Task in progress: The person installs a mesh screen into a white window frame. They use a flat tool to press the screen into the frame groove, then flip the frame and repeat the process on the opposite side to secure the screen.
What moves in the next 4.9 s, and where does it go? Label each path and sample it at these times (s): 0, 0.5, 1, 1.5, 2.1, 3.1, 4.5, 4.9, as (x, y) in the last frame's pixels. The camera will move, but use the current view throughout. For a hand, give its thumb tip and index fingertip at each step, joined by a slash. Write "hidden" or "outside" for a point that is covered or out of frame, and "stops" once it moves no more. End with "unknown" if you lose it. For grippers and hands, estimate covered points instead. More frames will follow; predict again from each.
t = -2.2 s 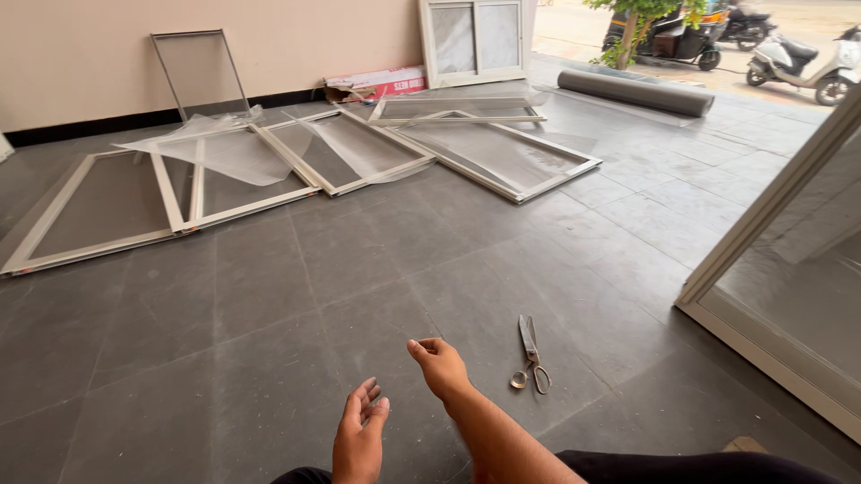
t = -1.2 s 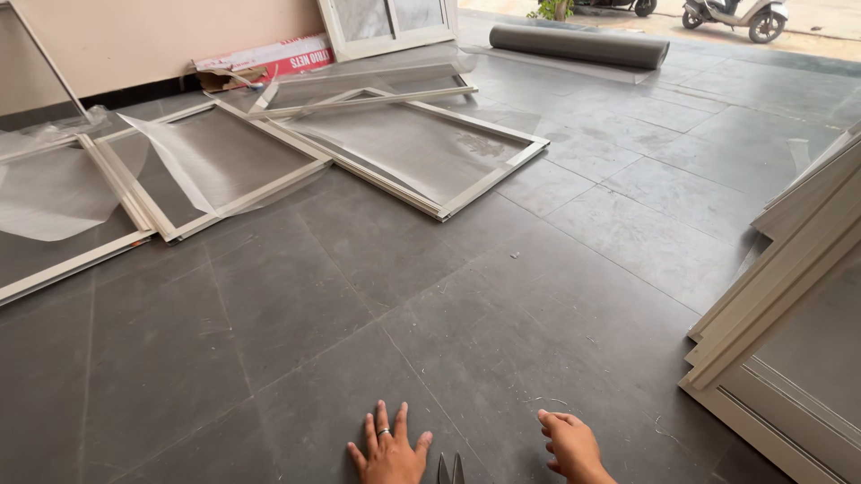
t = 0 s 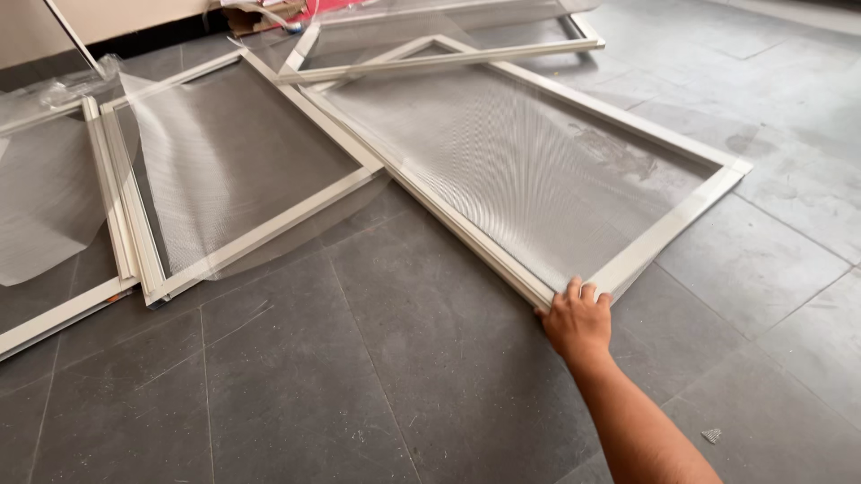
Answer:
white window frame: (518, 145) (547, 167) (668, 313) (675, 361) (675, 361) (653, 402) outside hidden
grey mesh screen sheet: (522, 148) (555, 164) (665, 329) (671, 378) (671, 378) (618, 351) outside outside
right hand: (534, 307)/(564, 294) (530, 345)/(567, 328) outside outside outside outside outside outside

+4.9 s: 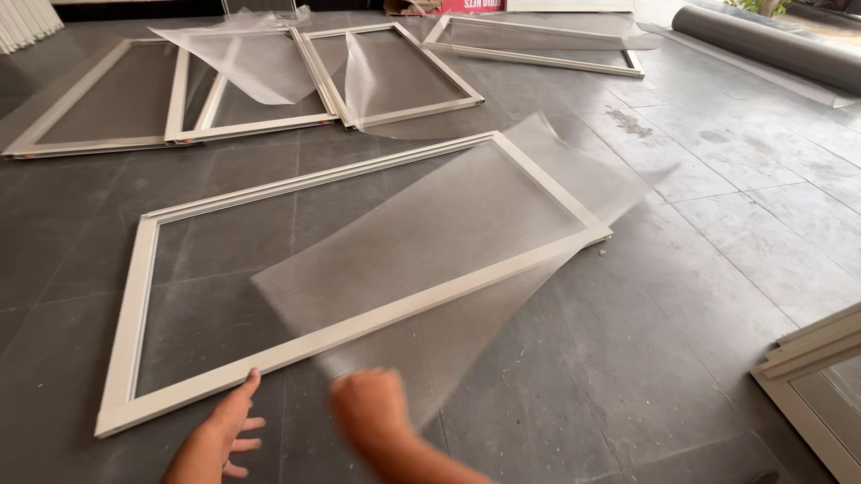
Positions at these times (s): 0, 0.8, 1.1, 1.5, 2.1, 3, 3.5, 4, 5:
grey mesh screen sheet: (455, 255) (413, 437) (439, 374) (166, 395) (179, 369) (133, 452) (128, 458) (152, 439) (172, 432)
left hand: (245, 389)/(243, 416) outside outside outside outside outside outside outside outside
right hand: (359, 407)/(361, 406) (510, 471)/(576, 465) (557, 455)/(606, 457) (322, 358)/(351, 319) (403, 482)/(410, 471) outside outside outside outside

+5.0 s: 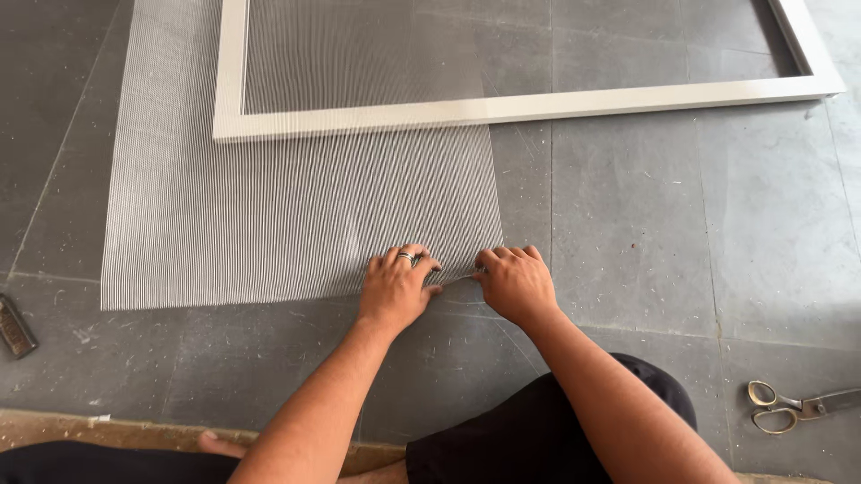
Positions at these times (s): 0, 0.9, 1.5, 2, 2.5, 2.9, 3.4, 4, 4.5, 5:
grey mesh screen sheet: (307, 121) (331, 113) (337, 106) (377, 111) (368, 113) (399, 108) (401, 109) (428, 103) (440, 95) (459, 101)
left hand: (440, 290)/(436, 265) (441, 290)/(435, 266) (430, 261)/(420, 255) (428, 288)/(423, 266) (422, 267)/(418, 268) (430, 291)/(428, 268) (429, 266)/(419, 264) (424, 284)/(420, 271) (434, 280)/(425, 266) (428, 281)/(419, 273)
right hand: (476, 274)/(482, 268) (477, 271)/(483, 267) (452, 269)/(462, 266) (451, 289)/(456, 274) (443, 268)/(451, 267) (467, 271)/(475, 264) (444, 267)/(450, 264) (445, 286)/(446, 271) (459, 266)/(464, 263) (441, 280)/(442, 272)

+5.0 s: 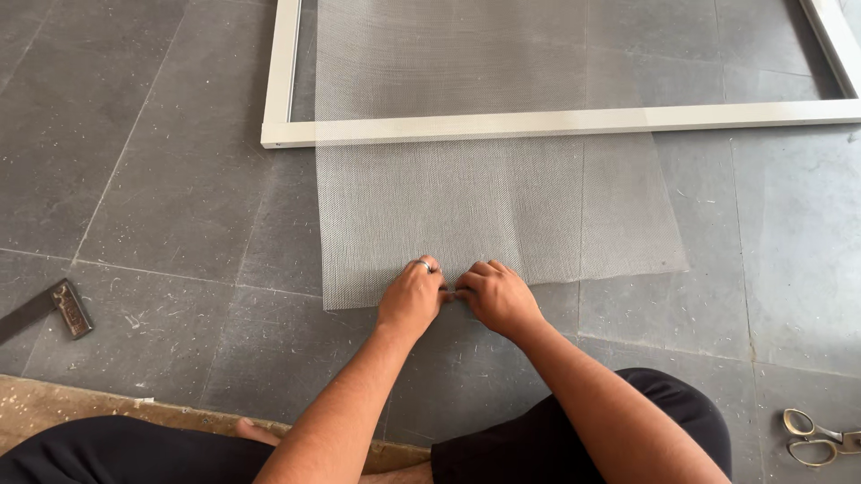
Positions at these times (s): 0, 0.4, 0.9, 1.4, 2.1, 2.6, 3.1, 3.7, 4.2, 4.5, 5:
grey mesh screen sheet: (484, 124) (502, 122) (511, 122) (534, 114) (565, 108) (577, 108) (590, 106) (523, 88) (273, 119) (170, 162) (189, 155)
left hand: (447, 296)/(439, 287) (448, 307)/(443, 287) (439, 285)/(431, 284) (436, 303)/(432, 290) (434, 297)/(428, 285) (437, 286)/(424, 279) (440, 289)/(433, 280) (389, 242)/(362, 227) (370, 290)/(360, 288) (384, 292)/(374, 285) (395, 291)/(398, 304)
right hand: (460, 295)/(461, 288) (481, 285)/(486, 282) (453, 286)/(458, 283) (465, 304)/(468, 293) (468, 292)/(473, 279) (454, 280)/(461, 278) (453, 292)/(455, 283) (430, 336)/(428, 333) (475, 300)/(464, 292) (486, 301)/(479, 289) (485, 310)/(484, 272)

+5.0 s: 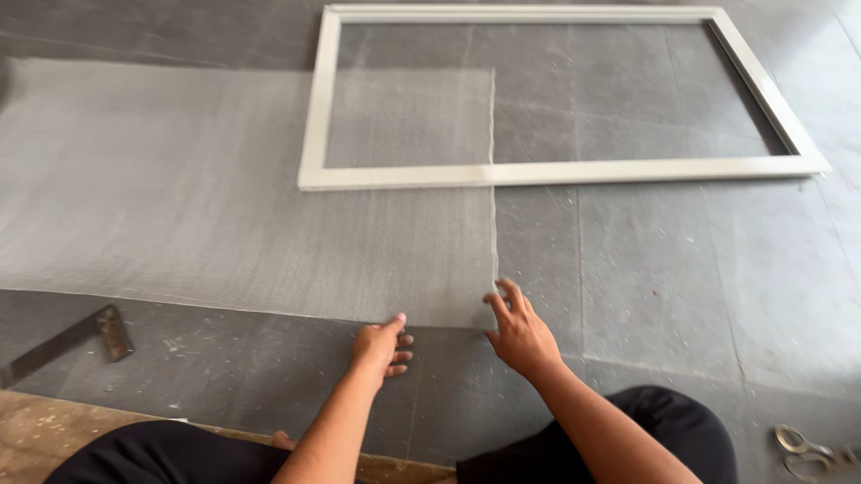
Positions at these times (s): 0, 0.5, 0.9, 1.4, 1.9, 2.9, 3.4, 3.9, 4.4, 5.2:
grey mesh screen sheet: (229, 188) (260, 179) (276, 176) (277, 183) (283, 173) (277, 183) (280, 185) (296, 194) (301, 189) (319, 175)
left hand: (403, 318)/(405, 331) (467, 326)/(472, 312) (464, 321)/(474, 312) (467, 321)/(471, 316) (478, 309)/(466, 301) (467, 315)/(457, 307) (455, 328)/(454, 318) (464, 337)/(461, 320) (455, 323)/(447, 317) (447, 321)/(445, 316)
right hand: (488, 335)/(487, 299) (488, 329)/(500, 314) (488, 326)/(495, 316) (498, 324)/(490, 319) (493, 312)/(498, 312) (487, 316)/(492, 316) (478, 326)/(481, 320) (502, 320)/(509, 318) (474, 324)/(479, 319) (467, 322)/(472, 317)

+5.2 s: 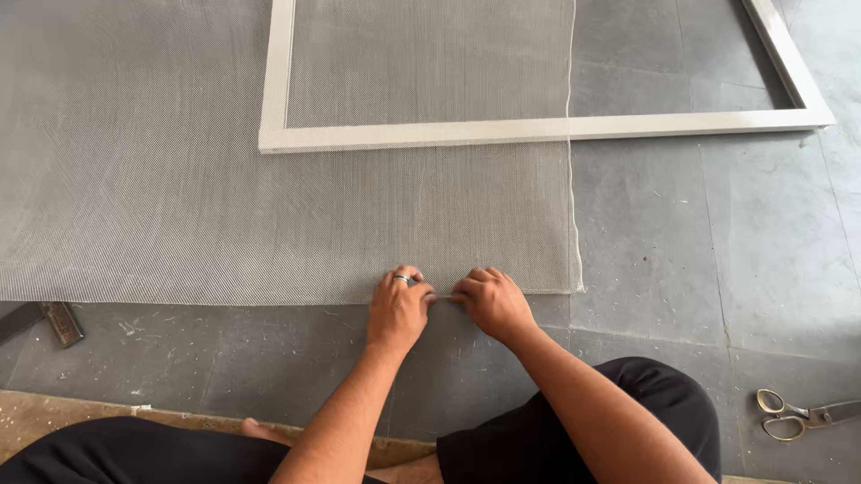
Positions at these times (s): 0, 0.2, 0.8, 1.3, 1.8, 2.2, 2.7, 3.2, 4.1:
grey mesh screen sheet: (280, 140) (282, 137) (305, 138) (337, 142) (339, 129) (359, 140) (374, 129) (396, 129) (434, 141)
left hand: (432, 297)/(429, 291) (431, 283)/(425, 281) (433, 294)/(429, 292) (435, 302)/(433, 289) (430, 277)/(425, 279) (432, 302)/(429, 289) (446, 283)/(438, 277) (441, 285)/(435, 281) (433, 277)/(424, 275)
right hand: (453, 297)/(458, 291) (461, 285)/(466, 284) (445, 298)/(450, 293) (482, 297)/(486, 290) (459, 283)/(467, 282) (463, 302)/(466, 290) (471, 282)/(477, 280) (456, 286)/(463, 281) (450, 282)/(454, 279)

